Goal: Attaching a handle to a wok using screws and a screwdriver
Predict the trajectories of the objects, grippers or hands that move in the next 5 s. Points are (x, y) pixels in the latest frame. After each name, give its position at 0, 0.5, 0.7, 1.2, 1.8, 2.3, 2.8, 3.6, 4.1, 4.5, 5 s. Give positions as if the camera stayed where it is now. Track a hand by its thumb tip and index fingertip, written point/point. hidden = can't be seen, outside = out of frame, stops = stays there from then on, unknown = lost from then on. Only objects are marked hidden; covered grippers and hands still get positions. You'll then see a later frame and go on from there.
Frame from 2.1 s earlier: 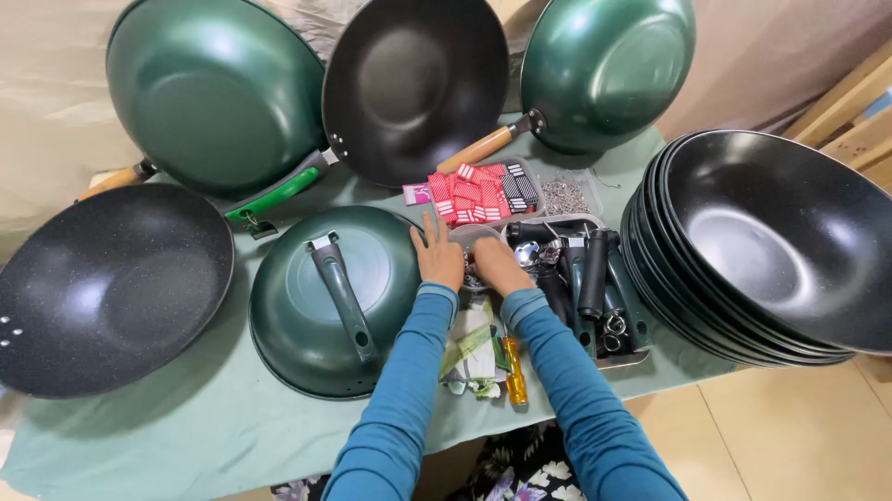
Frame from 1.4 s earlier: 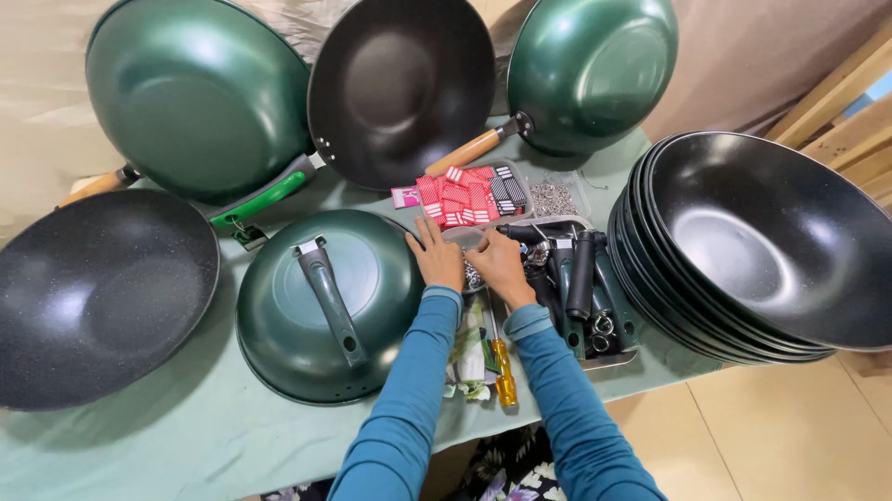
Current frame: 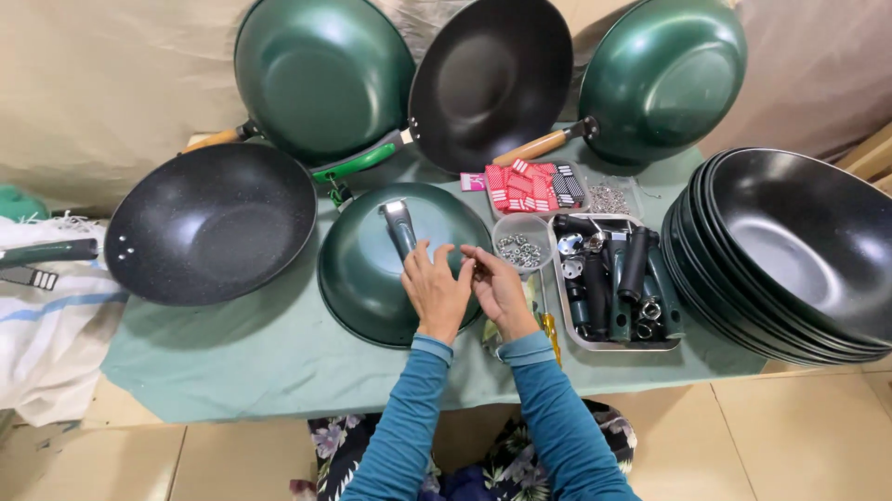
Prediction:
dark wok handle with metal bracket: (404, 242) (409, 255) (421, 284) (483, 355) (501, 347) (507, 342) (531, 359) (500, 355) (494, 344) (484, 358) (487, 349)
left hand: (471, 265)/(449, 250) (419, 280)/(396, 255) (407, 309)/(397, 286) (413, 375)/(413, 358) (390, 362)/(393, 352) (405, 353)/(409, 343) (413, 341)/(413, 337) (343, 311)/(343, 309) (346, 303)/(343, 299) (371, 326)/(374, 320) (377, 322)/(380, 316)
right hand: (478, 251)/(466, 246) (462, 286)/(447, 287) (458, 297)/(439, 301) (468, 335)/(452, 352) (498, 326)/(479, 338) (496, 322)/(486, 338) (505, 341)/(500, 349) (485, 334)/(491, 355) (482, 327)/(487, 346) (473, 337)/(479, 360) (479, 330)/(449, 316)

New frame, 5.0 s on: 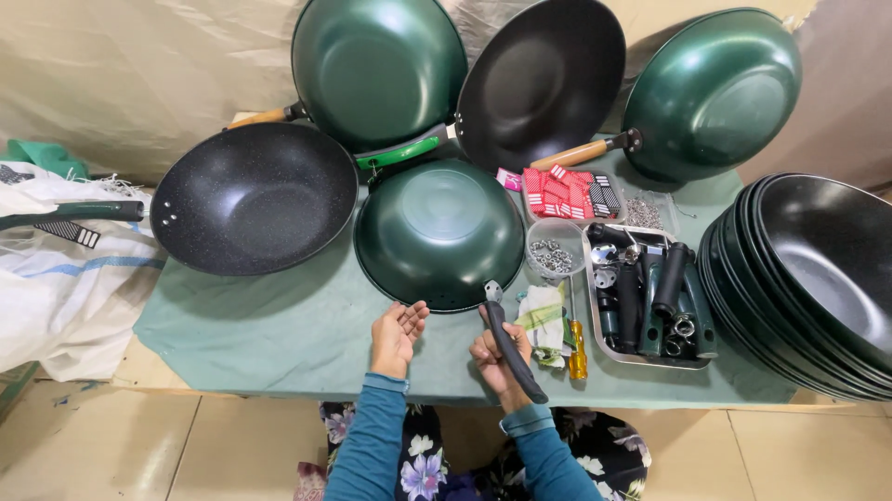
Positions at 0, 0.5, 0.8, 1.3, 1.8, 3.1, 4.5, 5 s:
green wok with handle mounting holes: (439, 235) (439, 235) (435, 233) (431, 232) (430, 231) (394, 294) (409, 298) (408, 298)
dark wok handle with metal bracket: (509, 347) (507, 344) (506, 344) (505, 344) (504, 343) (482, 432) (474, 439) (466, 438)
left hand: (403, 308)/(404, 303) (401, 305)/(398, 299) (398, 309)/(393, 301) (401, 308)/(392, 298) (399, 306)/(392, 297) (414, 337)/(444, 351) (456, 351)/(455, 357) (452, 348)/(442, 368)
right hand: (507, 324)/(477, 307) (506, 320)/(502, 339) (505, 320)/(505, 342) (506, 321)/(505, 343) (504, 321)/(505, 343) (468, 402)/(447, 380) (461, 409)/(462, 418) (455, 405)/(455, 416)

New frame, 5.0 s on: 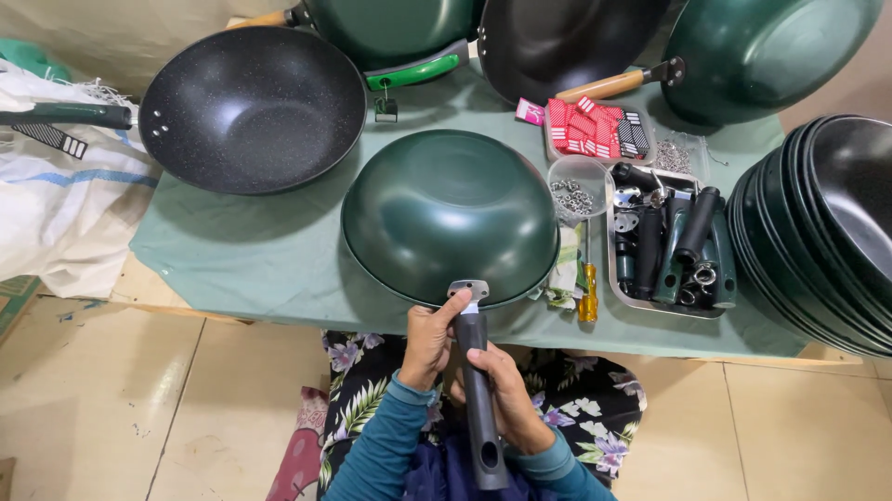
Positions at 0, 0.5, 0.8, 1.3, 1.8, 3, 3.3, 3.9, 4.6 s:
dark wok handle with metal bracket: (478, 383) (474, 383) (472, 383) (468, 375) (469, 370) (460, 376) (457, 378) (458, 380) (451, 374)
left hand: (468, 292)/(456, 312) (467, 294)/(461, 311) (465, 292)/(462, 305) (462, 281)/(456, 273) (466, 278)/(459, 271) (457, 279)/(448, 267) (456, 282)/(447, 270) (457, 283)/(448, 272) (453, 283)/(450, 284)
right hand: (469, 350)/(468, 361) (469, 350)/(445, 341) (476, 343)/(459, 355) (539, 326)/(527, 285) (523, 319)/(516, 286) (467, 278)/(473, 253) (461, 270)/(463, 248) (464, 265)/(462, 250) (472, 262)/(465, 254)

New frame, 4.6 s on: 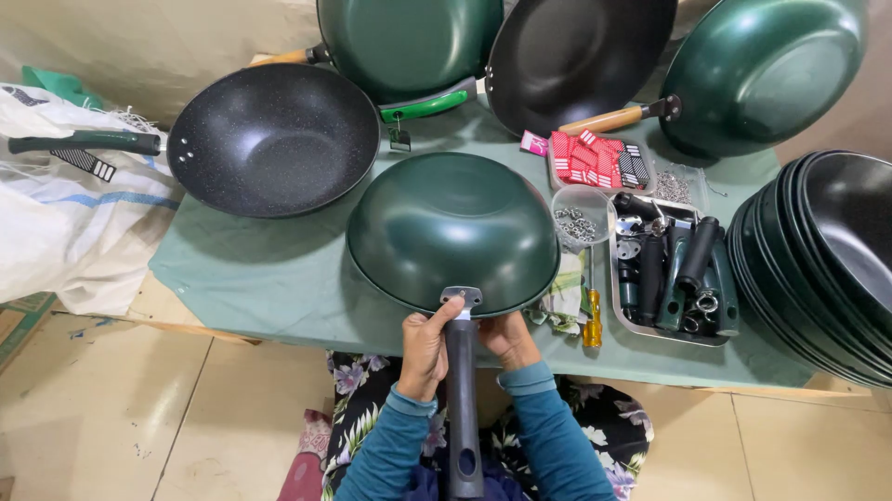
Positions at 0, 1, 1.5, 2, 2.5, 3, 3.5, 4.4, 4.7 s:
dark wok handle with metal bracket: (461, 392) (474, 383) (477, 382) (478, 380) (481, 379) (475, 377) stops
small metal screw and nut: hidden (521, 308) (476, 288) (470, 289) stops
left hand: (464, 302)/(460, 304) (468, 292)/(469, 296) (471, 294)/(469, 293) (471, 288)/(471, 288) stops
right hand: (481, 283)/(474, 275) (527, 324)/(525, 304) (490, 284)/(478, 267) (482, 285)/(463, 276) (474, 282)/(468, 262) (471, 281)/(474, 257) (466, 281)/(454, 264) (466, 285)/(465, 274) (466, 279)/(467, 278)

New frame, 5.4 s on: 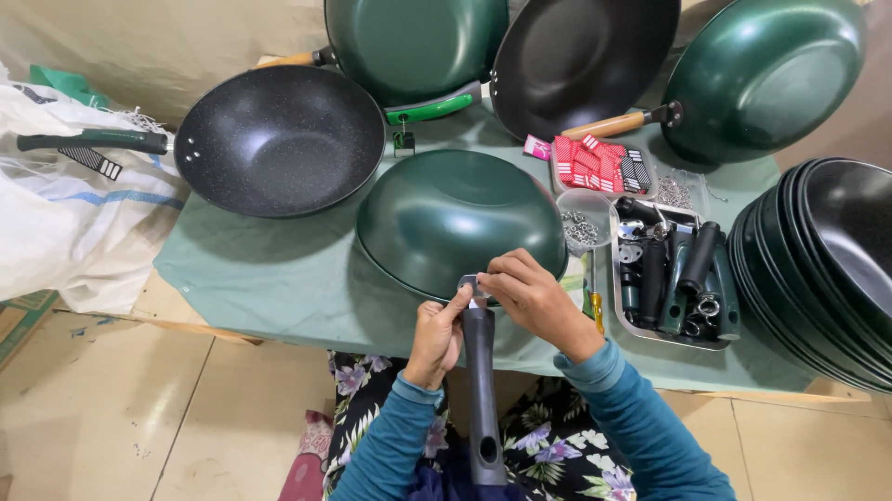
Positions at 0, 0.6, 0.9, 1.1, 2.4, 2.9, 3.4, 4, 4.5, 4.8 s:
right hand: (482, 281)/(480, 282) (476, 284)/(480, 278) (484, 288)/(483, 278) (504, 282)/(481, 278) (483, 281)/(483, 280) (480, 284)/(489, 284) (479, 281)/(490, 281) (479, 285)/(487, 272) (494, 284)/(483, 279) (482, 286)/(486, 274)

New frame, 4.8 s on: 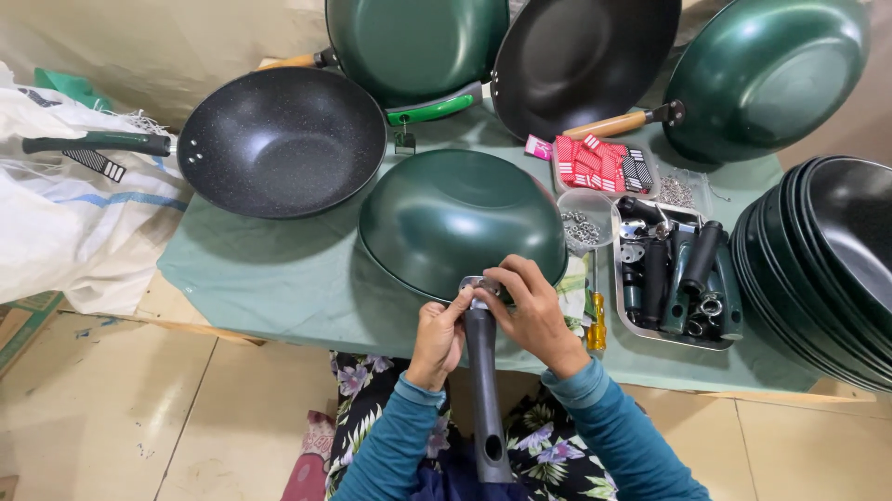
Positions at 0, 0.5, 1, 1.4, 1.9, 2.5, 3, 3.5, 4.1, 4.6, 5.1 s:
dark wok handle with metal bracket: (485, 379) (483, 378) (483, 379) (482, 378) (483, 378) (481, 376) (469, 369) (477, 363) stops
left hand: (472, 292)/(476, 296) (472, 291)/(477, 296) (472, 291)/(478, 295) (470, 294)/(475, 296) (472, 292)/(478, 296) (469, 292)/(475, 295) (461, 293)/(459, 300) (452, 299)/(442, 293) (452, 296)/(449, 274) (561, 216)/(576, 208) (572, 209)/(568, 209)
right hand: (481, 284)/(485, 272) (479, 286)/(479, 272) (483, 282)/(478, 273) (475, 279)/(485, 282) (481, 279)/(483, 285) (478, 281)/(483, 284) (468, 288)/(472, 290) (467, 291)/(473, 292) (474, 291)/(478, 285) (613, 236)/(610, 233) (588, 218)/(589, 220)

